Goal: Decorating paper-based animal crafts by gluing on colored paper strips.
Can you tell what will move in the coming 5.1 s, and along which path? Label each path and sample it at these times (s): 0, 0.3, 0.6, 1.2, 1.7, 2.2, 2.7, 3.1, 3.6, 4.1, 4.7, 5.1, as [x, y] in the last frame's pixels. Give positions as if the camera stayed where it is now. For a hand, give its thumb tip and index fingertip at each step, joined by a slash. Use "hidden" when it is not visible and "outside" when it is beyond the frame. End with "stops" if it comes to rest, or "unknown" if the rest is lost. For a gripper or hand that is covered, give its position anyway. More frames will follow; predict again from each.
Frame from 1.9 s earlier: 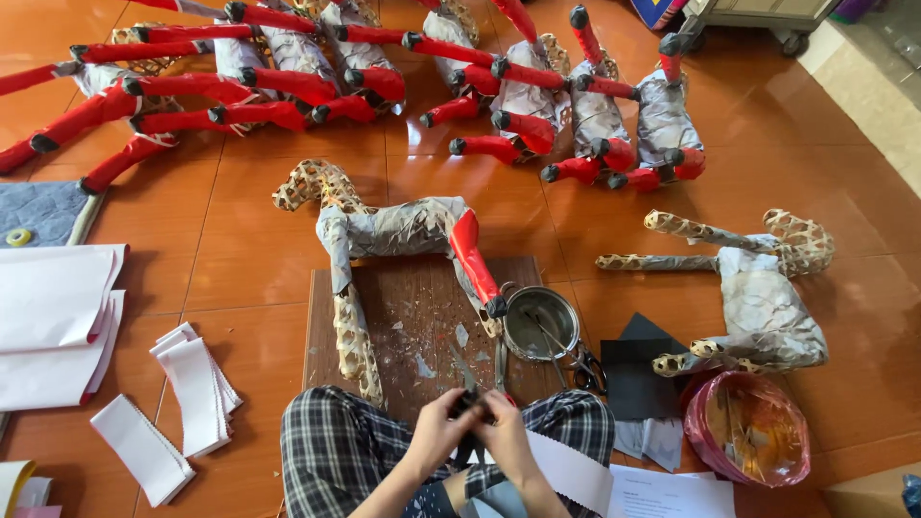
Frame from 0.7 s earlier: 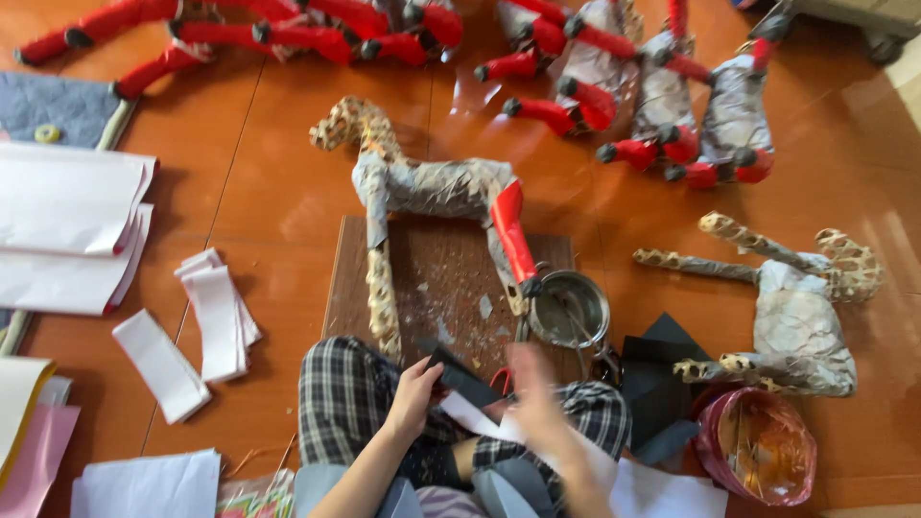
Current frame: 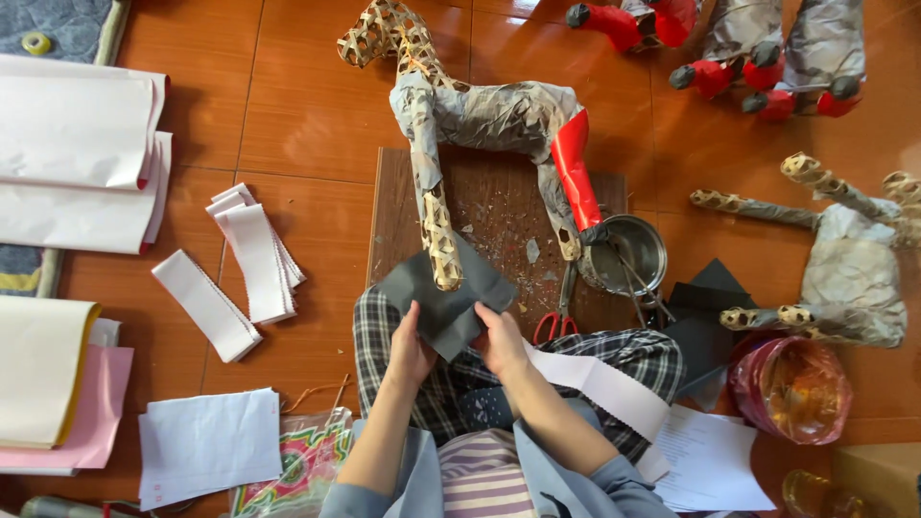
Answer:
woven bamboo horse figure partly covered in grey and red paper: [486, 117] [486, 117] [486, 117] [486, 117] [488, 137] [479, 142] [488, 148] [493, 147] [494, 149] [491, 150] [489, 151] [484, 154]
black paper sheet: [448, 298] [438, 285] [427, 288] [431, 282] [436, 278] [463, 298] [470, 303] [464, 303] [454, 304] [451, 308] [444, 308] [443, 311]
long red paper strip with white back: [597, 380] [597, 380] [597, 380] [597, 380] [597, 380] [597, 380] [597, 380] [597, 380] [597, 380] [597, 380] [597, 380] [600, 417]
left hand: [412, 302]/[435, 292] [408, 290]/[434, 279] [418, 295]/[446, 289] [451, 290]/[441, 279] [448, 272]/[414, 258] [461, 258]/[428, 240] [468, 279]/[445, 254] [470, 275]/[453, 262] [469, 281]/[452, 265] [460, 277]/[450, 270] [459, 279]/[449, 274] [456, 278]/[447, 280]
right hand: [480, 302]/[473, 292] [509, 312]/[530, 263] [469, 328]/[457, 289] [458, 262]/[467, 262] [457, 258]/[465, 261] [457, 261]/[453, 262] [488, 333]/[482, 342] [471, 289]/[474, 292] [466, 294]/[464, 290] [462, 294]/[464, 291] [510, 330]/[508, 325] [534, 371]/[539, 366]

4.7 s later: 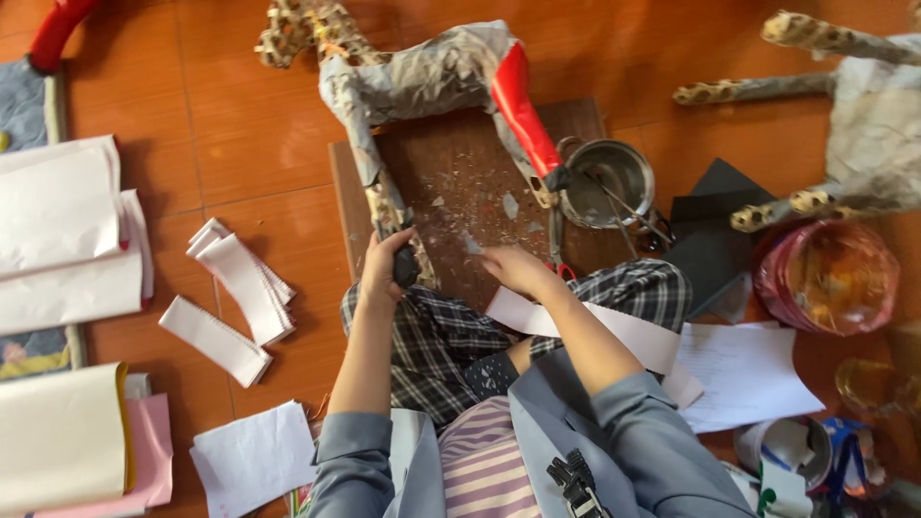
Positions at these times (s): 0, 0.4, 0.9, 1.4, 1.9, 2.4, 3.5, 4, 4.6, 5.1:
woven bamboo horse figure partly covered in grey and red paper: [417, 79] [419, 85] [424, 68] [433, 40] [431, 42] [421, 71] [410, 87] stops
black paper sheet: [403, 262] [400, 266] [401, 265] [404, 258] [406, 257] [417, 263] [413, 280] [413, 280] [413, 280] hidden
long red paper strip with white back: [597, 324] [590, 330] [617, 205] [593, 220] [605, 219] [536, 167] [405, 269] [489, 251] [467, 258] [447, 243]
left hand: [409, 229]/[401, 226] [403, 229]/[397, 233] [400, 227]/[398, 232] [407, 222]/[404, 225] [408, 222]/[403, 221] [406, 225]/[408, 219] [393, 258]/[393, 257] [391, 261]/[391, 260] [384, 267]/[378, 242] [421, 252]/[400, 238]
right hand: [483, 265]/[483, 260] [527, 298]/[531, 292] [606, 178]/[610, 182] [557, 170]/[572, 164] [568, 167]/[557, 155] [521, 152]/[508, 131] [431, 274]/[412, 242] [433, 250]/[436, 236] [420, 250]/[421, 243] [432, 250]/[438, 232]

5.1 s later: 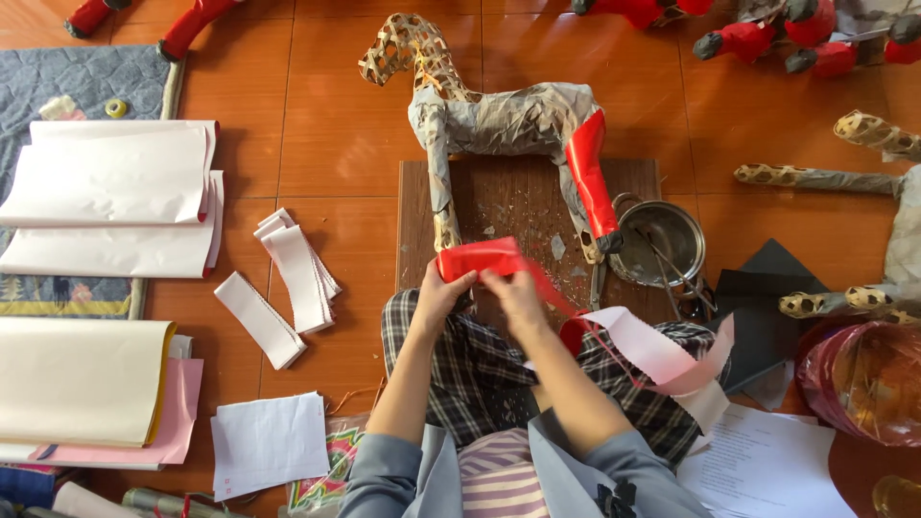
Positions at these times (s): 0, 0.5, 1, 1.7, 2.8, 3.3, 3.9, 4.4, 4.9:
woven bamboo horse figure partly covered in grey and red paper: [499, 121] [494, 121] [489, 125] [479, 117] [496, 125] stops
black paper sheet: hidden hidden hidden [468, 306] hidden [457, 304] [456, 314] [446, 309] [439, 313]
long red paper strip with white back: [511, 262] [552, 286] [471, 274] [460, 280] [389, 186] [491, 225] [457, 272] [438, 178] [460, 232]
left hand: [472, 270]/[453, 253] [470, 271]/[444, 253] [463, 276]/[423, 253] [360, 292]/[362, 299] [459, 216]/[455, 213] [467, 254]/[445, 240] [464, 264]/[430, 237] [468, 183]/[459, 146] [440, 233]/[430, 224]
right hand: [483, 270]/[491, 254] [480, 261]/[475, 252] [450, 249]/[445, 250] [440, 252]/[439, 248] [451, 259]/[456, 255] [473, 249]/[471, 247] [440, 232]/[428, 241] [435, 250]/[442, 232] [447, 235]/[443, 257]

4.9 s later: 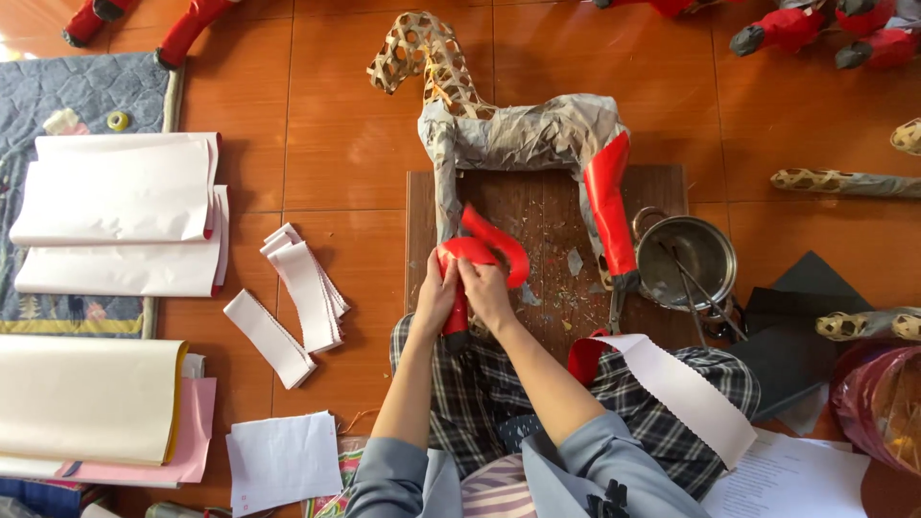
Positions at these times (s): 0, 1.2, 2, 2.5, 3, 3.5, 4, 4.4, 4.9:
woven bamboo horse figure partly covered in grey and red paper: [515, 137] [516, 133] [512, 133] [520, 140] [509, 133] [500, 144] [496, 134] [494, 139] [491, 140]
black paper sheet: [455, 341] [468, 340] [460, 341] [460, 347] [475, 348] [481, 368] [466, 350] stops
long red paper strip with white back: [475, 255] [451, 273] [467, 229] [461, 249] [461, 268] [455, 276] [445, 269] stops
left hand: [453, 260]/[442, 246] [477, 272]/[431, 235] [435, 222]/[412, 215] [467, 244]/[447, 229] [482, 267]/[442, 219] [421, 219]/[375, 199] [426, 204]/[429, 191] [419, 199]/[426, 193] [422, 196]/[425, 189]
right hand: [461, 258]/[458, 279] [447, 225]/[438, 238] [468, 228]/[462, 229] [487, 232]/[484, 239] [438, 208]/[437, 216] [439, 214]/[437, 217] [685, 271]/[687, 268] [692, 285]/[692, 269] [684, 316]/[674, 312]

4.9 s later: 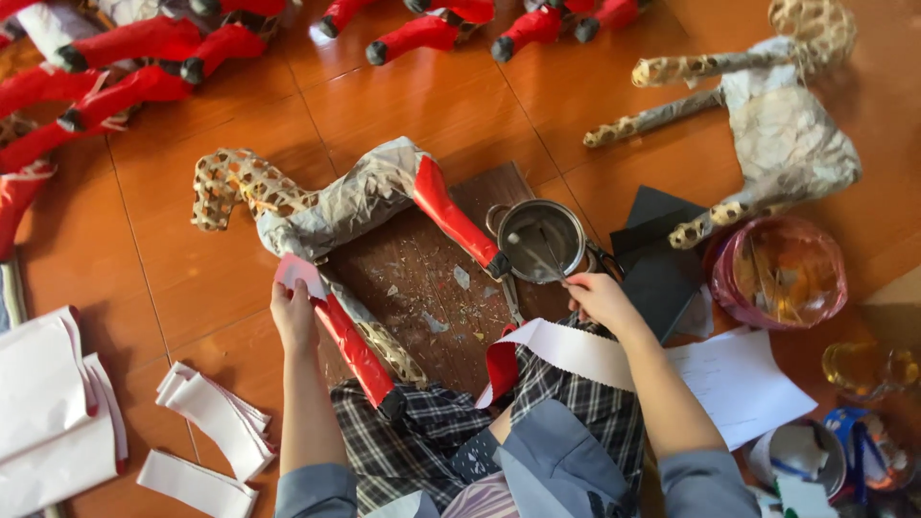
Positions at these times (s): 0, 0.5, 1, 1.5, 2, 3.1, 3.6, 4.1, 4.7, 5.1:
woven bamboo horse figure partly covered in grey and red paper: [345, 204] [363, 206] [352, 210] [352, 205] [364, 201] [362, 206] [362, 211] [389, 213] [399, 226] [339, 176]
black paper sheet: [393, 404] [428, 404] [425, 408] [419, 405] [418, 401] [425, 405] [449, 394] [442, 369] [433, 337] [426, 310]
long red paper strip with white back: [350, 342] [386, 341] [385, 349] [382, 345] [377, 337] [389, 346] [402, 340] [407, 326] [420, 338] [356, 254]
left hand: [300, 278]/[301, 271] [321, 286]/[319, 269] [325, 297]/[313, 270] [327, 295]/[311, 265] [321, 276]/[321, 262] [358, 290]/[322, 287] [372, 299]/[314, 294] [337, 290]/[363, 282] [370, 274]/[343, 279] [354, 336]/[362, 314]
right hand: [571, 290]/[564, 289] [442, 298]/[437, 285] [384, 296]/[377, 286] [421, 267]/[413, 259] [522, 270]/[523, 254] [383, 275]/[387, 273] [337, 277]/[334, 286] [356, 287]/[352, 290] [414, 364]/[413, 349] [374, 289]/[360, 288]

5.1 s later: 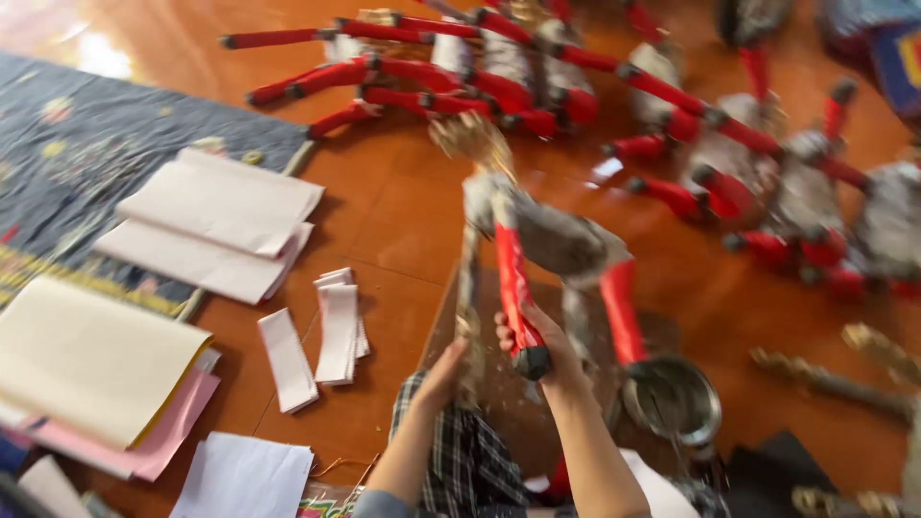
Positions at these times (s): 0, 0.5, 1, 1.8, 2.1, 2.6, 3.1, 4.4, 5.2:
woven bamboo horse figure partly covered in grey and red paper: [544, 235] [522, 171] [521, 261] [542, 266] [537, 263] [528, 270] stops
black paper sheet: [531, 361] [583, 375] [554, 409] [516, 451] [516, 451] [516, 451] [516, 451] hidden hidden
black paper sheet: outside outside outside outside outside outside outside [532, 455] [540, 435]
long red paper strip with white back: [512, 288] [573, 298] [526, 382] [531, 379] [531, 379] [531, 379] [531, 379] hidden hidden
left hand: [460, 341]/[469, 336] [536, 342]/[521, 303] [530, 374]/[518, 353] [461, 398]/[457, 390] [457, 397]/[453, 392] [457, 396]/[459, 394] [471, 396]/[471, 391] [494, 444]/[514, 445] [490, 420]/[517, 428]
right hand: [528, 307]/[514, 302] outside outside [712, 494]/[727, 505] [695, 517]/[702, 517] outside outside [575, 467]/[576, 443] [541, 481]/[545, 447]

